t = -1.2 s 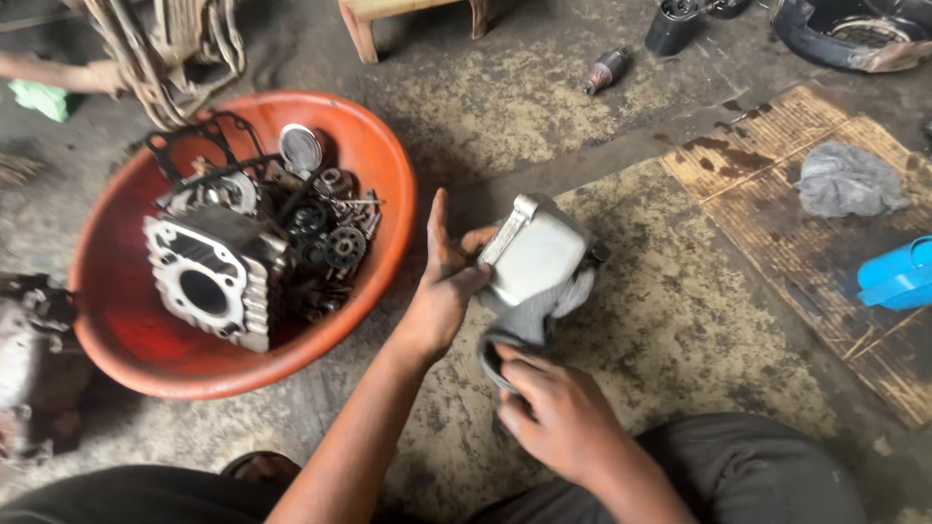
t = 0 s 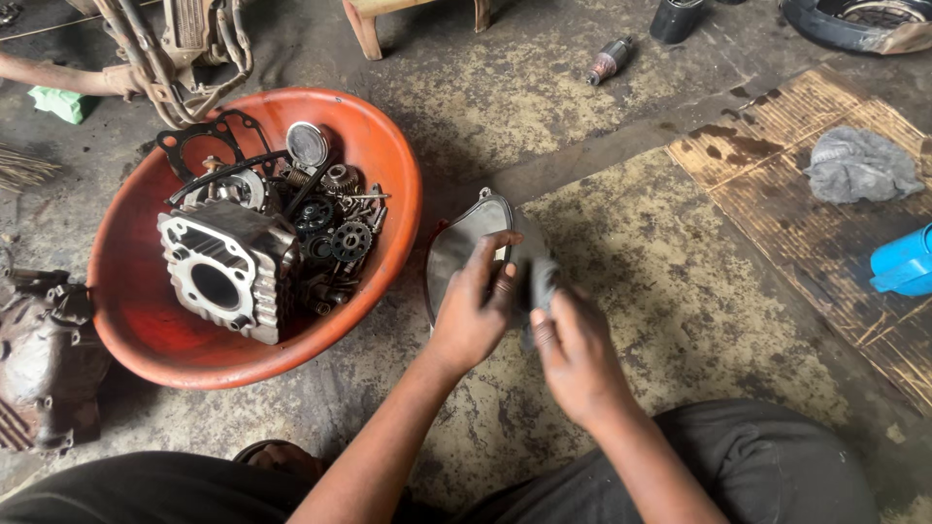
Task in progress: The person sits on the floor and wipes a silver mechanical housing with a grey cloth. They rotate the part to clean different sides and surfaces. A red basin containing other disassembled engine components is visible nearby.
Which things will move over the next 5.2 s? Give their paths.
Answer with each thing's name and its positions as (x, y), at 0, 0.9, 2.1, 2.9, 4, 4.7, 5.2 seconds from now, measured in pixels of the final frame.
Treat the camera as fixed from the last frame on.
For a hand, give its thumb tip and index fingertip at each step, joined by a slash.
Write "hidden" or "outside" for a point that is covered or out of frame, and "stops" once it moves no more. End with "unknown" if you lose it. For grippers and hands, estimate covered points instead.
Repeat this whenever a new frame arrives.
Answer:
silver metal engine cover: (488, 259) (528, 280) (488, 282) (508, 300) (502, 320) (523, 279) (489, 258)
grey wiping cloth: (540, 291) (539, 312) (675, 315) (522, 329) (551, 292) (591, 276) (490, 301)
left hand: (512, 267)/(515, 237) (508, 261)/(502, 213) (463, 241)/(451, 189) (508, 301)/(529, 258) (513, 289)/(529, 283) (498, 281)/(497, 280) (484, 234)/(499, 251)
right hand: (537, 310)/(539, 295) (526, 381)/(531, 368) (739, 322)/(737, 308) (551, 275)/(562, 258) (560, 274)/(572, 265) (601, 236)/(565, 233) (493, 319)/(498, 275)

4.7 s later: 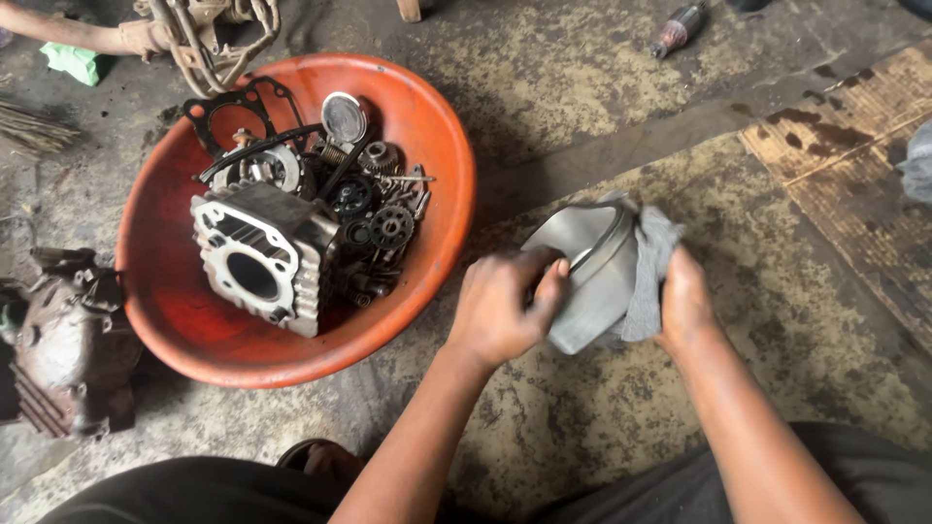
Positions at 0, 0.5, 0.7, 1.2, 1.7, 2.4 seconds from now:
silver metal engine cover: (584, 274) (541, 247) (538, 258) (537, 283) (542, 288) (574, 292)
grey wiping cloth: (650, 271) (542, 295) (545, 282) (561, 273) (597, 280) (684, 348)
left hand: (557, 275)/(552, 273) (540, 220)/(550, 238) (533, 225)/(535, 221) (539, 240)/(542, 252) (521, 230)/(522, 219) (515, 229)/(549, 238)
right hand: (666, 228)/(622, 221) (546, 315)/(552, 266) (550, 321)/(557, 267) (554, 199)/(543, 221) (551, 224)/(521, 230) (662, 269)/(633, 257)

